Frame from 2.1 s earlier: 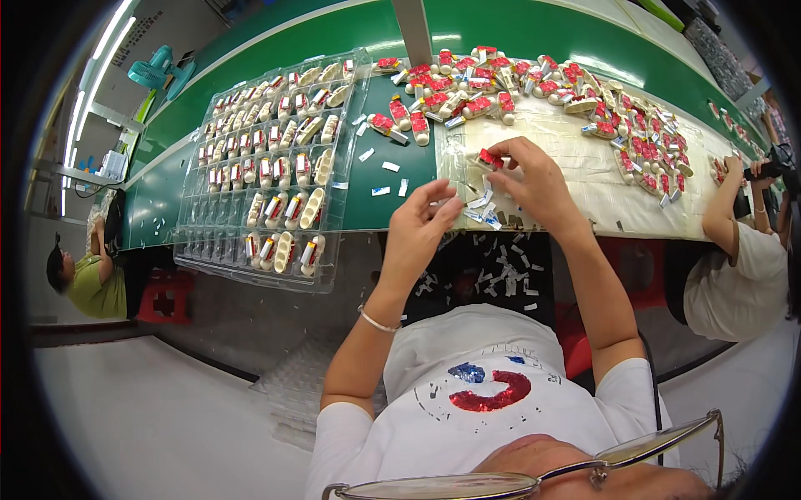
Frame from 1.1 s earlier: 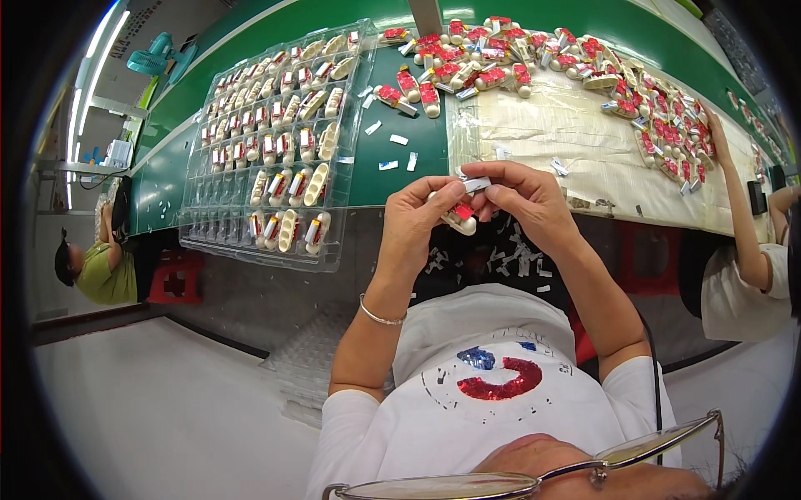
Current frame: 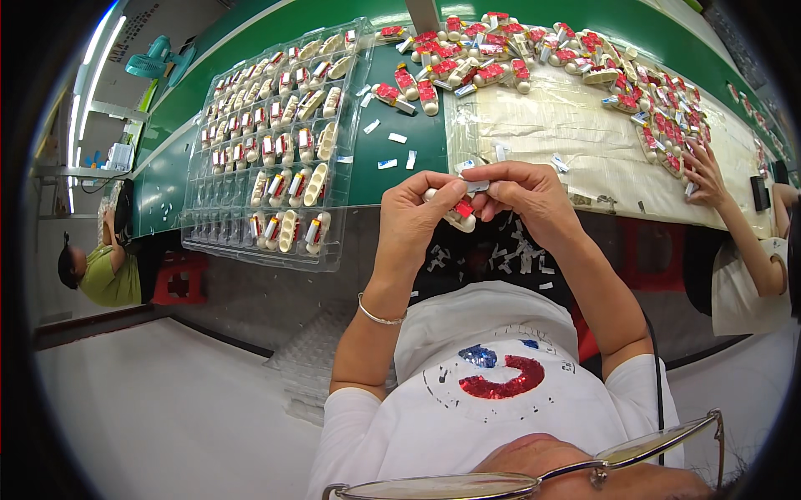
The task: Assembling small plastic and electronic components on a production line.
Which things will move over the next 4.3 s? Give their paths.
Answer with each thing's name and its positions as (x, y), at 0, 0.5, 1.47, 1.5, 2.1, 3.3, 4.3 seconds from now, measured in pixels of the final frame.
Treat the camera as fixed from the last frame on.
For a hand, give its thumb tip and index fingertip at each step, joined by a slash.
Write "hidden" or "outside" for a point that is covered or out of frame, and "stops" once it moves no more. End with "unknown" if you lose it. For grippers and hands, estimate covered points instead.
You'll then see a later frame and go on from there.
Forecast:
cream plastic component with red circuit board and battery: (456, 210) (454, 208) (470, 209) (470, 205) (475, 191) (465, 191) (459, 189)
left hand: (457, 183)/(459, 182) (458, 180)/(462, 183) (459, 182)/(468, 168) (457, 183)/(464, 164) (470, 205)/(449, 161) (472, 205)/(458, 168) (463, 195)/(452, 168)
right hand: (494, 185)/(469, 174) (490, 184)/(487, 178) (490, 186)/(481, 167) (492, 184)/(484, 164) (499, 174)/(489, 157) (489, 199)/(479, 177) (477, 202)/(467, 176)

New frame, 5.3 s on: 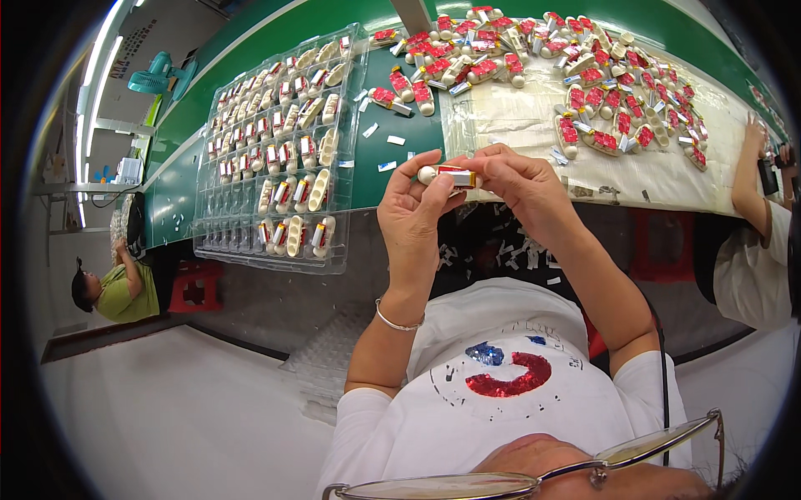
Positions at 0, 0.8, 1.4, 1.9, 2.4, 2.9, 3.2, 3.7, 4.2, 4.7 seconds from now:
cream plastic component with red circuit board and battery: (448, 177) (391, 194) (240, 242) (249, 234) stops
cream plastic component with red circuit board and battery: hidden hidden hidden (483, 137) (504, 128) (465, 199) (473, 215) (465, 223) (469, 216) (469, 216)
cream plastic component with red circuit board and battery: hidden hidden (464, 137) (428, 138) stops
cream plastic component with red circuit board and battery: hidden hidden (493, 130) (452, 138) stops
left hand: (440, 175)/(434, 155) (386, 196)/(379, 178) (248, 240)/(238, 237) (250, 234)/(239, 227) (477, 179)/(470, 149) (486, 195)/(493, 180) (479, 198)/(484, 184) (470, 195)/(478, 192) (475, 189)/(480, 186) (475, 189)/(480, 186)
right hand: (480, 175)/(466, 165) (583, 138)/(591, 111) (501, 132)/(505, 104) (510, 158)/(523, 131) (527, 137)/(524, 131) (505, 182)/(499, 170) (497, 181)/(485, 175) (498, 196)/(478, 184) (501, 189)/(480, 179) (494, 186)/(479, 181)

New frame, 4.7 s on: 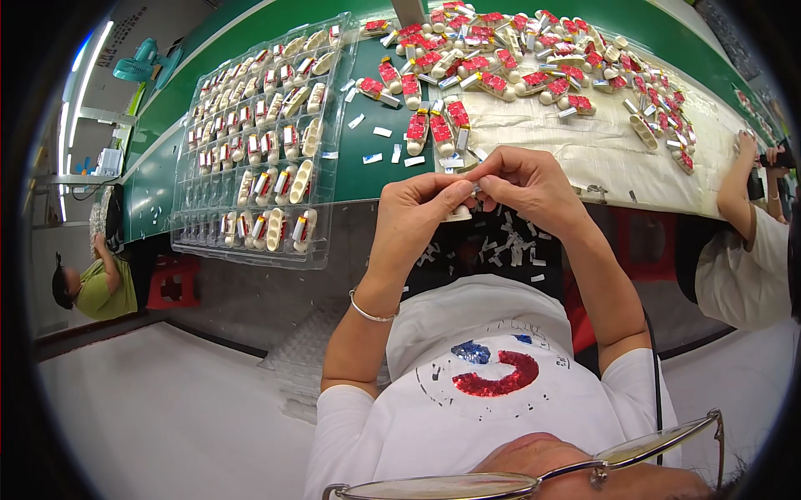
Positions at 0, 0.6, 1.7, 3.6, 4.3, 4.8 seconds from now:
cream plastic component with red circuit board and battery: (457, 211) (437, 211) (437, 228) (457, 199) (447, 195) (442, 206)
left hand: (464, 184)/(469, 181) (447, 175)/(455, 181) (456, 194)/(460, 206) (471, 207)/(461, 177) (454, 208)/(448, 177) (454, 214)/(447, 180)
right hand: (484, 181)/(468, 176) (481, 185)/(481, 178) (484, 187)/(486, 185) (492, 183)/(477, 159) (475, 201)/(461, 175) (471, 210)/(451, 189)

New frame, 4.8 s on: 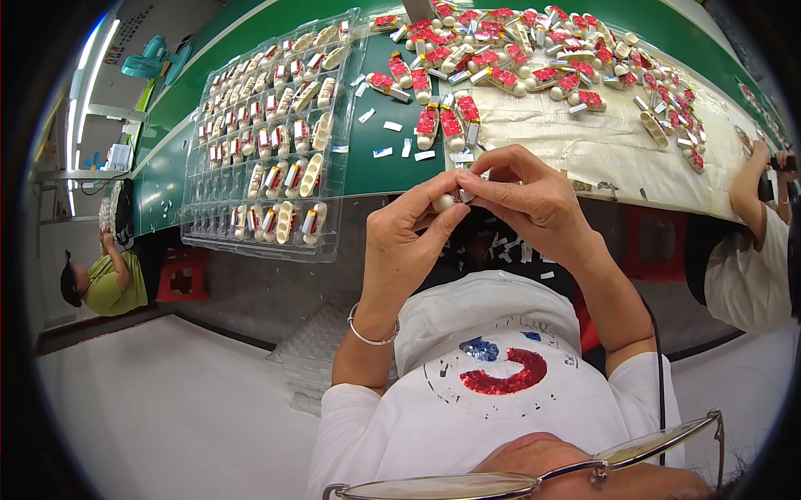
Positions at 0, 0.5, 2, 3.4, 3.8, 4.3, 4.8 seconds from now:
cream plastic component with red circuit board and battery: (451, 200) (466, 189) (234, 188) (241, 184) stops
cream plastic component with red circuit board and battery: (587, 99) (587, 99) (521, 119) (470, 212) (458, 211) (463, 206) (464, 200)
left hand: (463, 208)/(456, 174) (459, 202)/(458, 179) (239, 182)/(226, 178) (472, 190)/(481, 194) (456, 184)/(468, 187) (461, 181)/(471, 183) (462, 177)/(471, 180)
right hand: (480, 204)/(459, 183) (483, 202)/(474, 160) (542, 129)/(545, 118) (489, 191)/(480, 178) (493, 190)/(476, 176) (494, 185)/(478, 171) (497, 174)/(481, 165)

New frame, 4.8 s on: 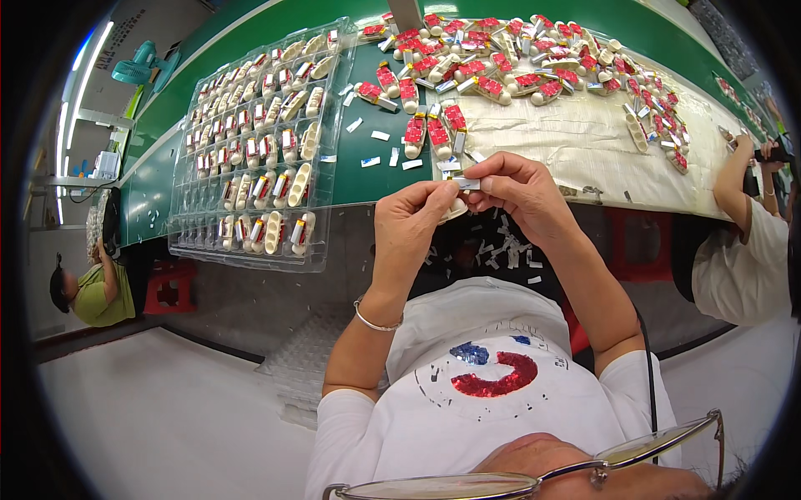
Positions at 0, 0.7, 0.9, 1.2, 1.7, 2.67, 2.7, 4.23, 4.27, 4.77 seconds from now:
cream plastic component with red circuit board and battery: (453, 207) (455, 219) (441, 212) (464, 219) (462, 201) (443, 197) (442, 197) (405, 180) (395, 180) (326, 184)
cream ribbed plastic component: (637, 134) (637, 134) (637, 134) (637, 134) (637, 134) (637, 134) (637, 134) (637, 134) (638, 127) (576, 140)
left hand: (450, 185)/(459, 187) (457, 190)/(471, 202) (444, 186)/(461, 194) (456, 190)/(474, 197) (466, 206)/(464, 181) (456, 208)/(450, 178) (456, 208)/(451, 179) (389, 187)/(389, 167) (379, 188)/(380, 168) (315, 188)/(315, 173)
right hand: (484, 182)/(468, 173) (494, 174)/(491, 167) (503, 202)/(492, 196) (484, 201)/(477, 178) (488, 193)/(487, 173) (473, 204)/(459, 179) (473, 204)/(460, 179) (621, 127)/(637, 109) (629, 127)/(646, 109) (585, 135)/(601, 115)

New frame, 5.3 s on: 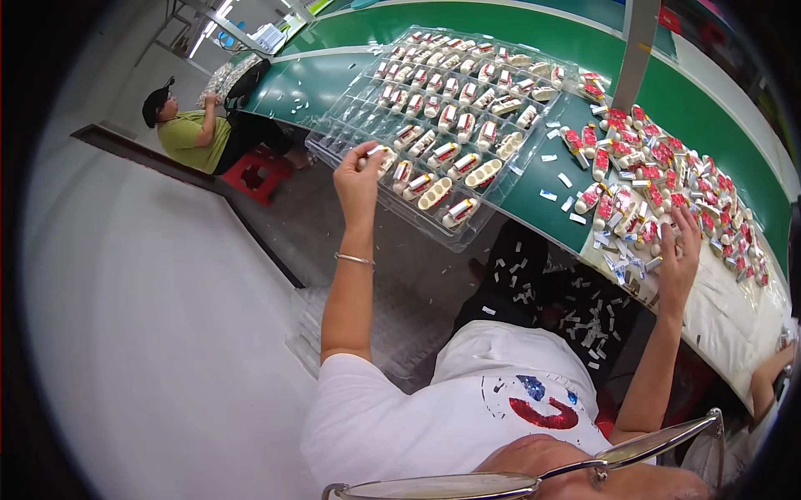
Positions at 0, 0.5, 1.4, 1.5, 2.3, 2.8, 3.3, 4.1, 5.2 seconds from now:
cream plastic component with red circuit board and battery: (369, 156) (369, 146) (397, 154) (397, 154) (397, 154) (397, 154) (397, 154) (397, 154) hidden
cream plastic component with red circuit board and battery: hidden hidden (661, 251) (663, 253) (610, 276) (590, 289) (583, 277) (563, 240) hidden
left hand: (383, 151)/(379, 144) (372, 147)/(368, 138) (646, 295)/(653, 287) (649, 276)/(654, 268) (625, 257)/(635, 254) (604, 295)/(608, 288) (595, 269)/(595, 269) (574, 223)/(577, 229) unknown
right hand: (667, 228)/(675, 209) (675, 262)/(678, 247) (667, 255)/(671, 252) (669, 258)/(674, 254) (651, 281)/(655, 263) (611, 289)/(608, 280) (610, 281)/(604, 265) (650, 271)/(653, 256) (654, 267)/(660, 255)

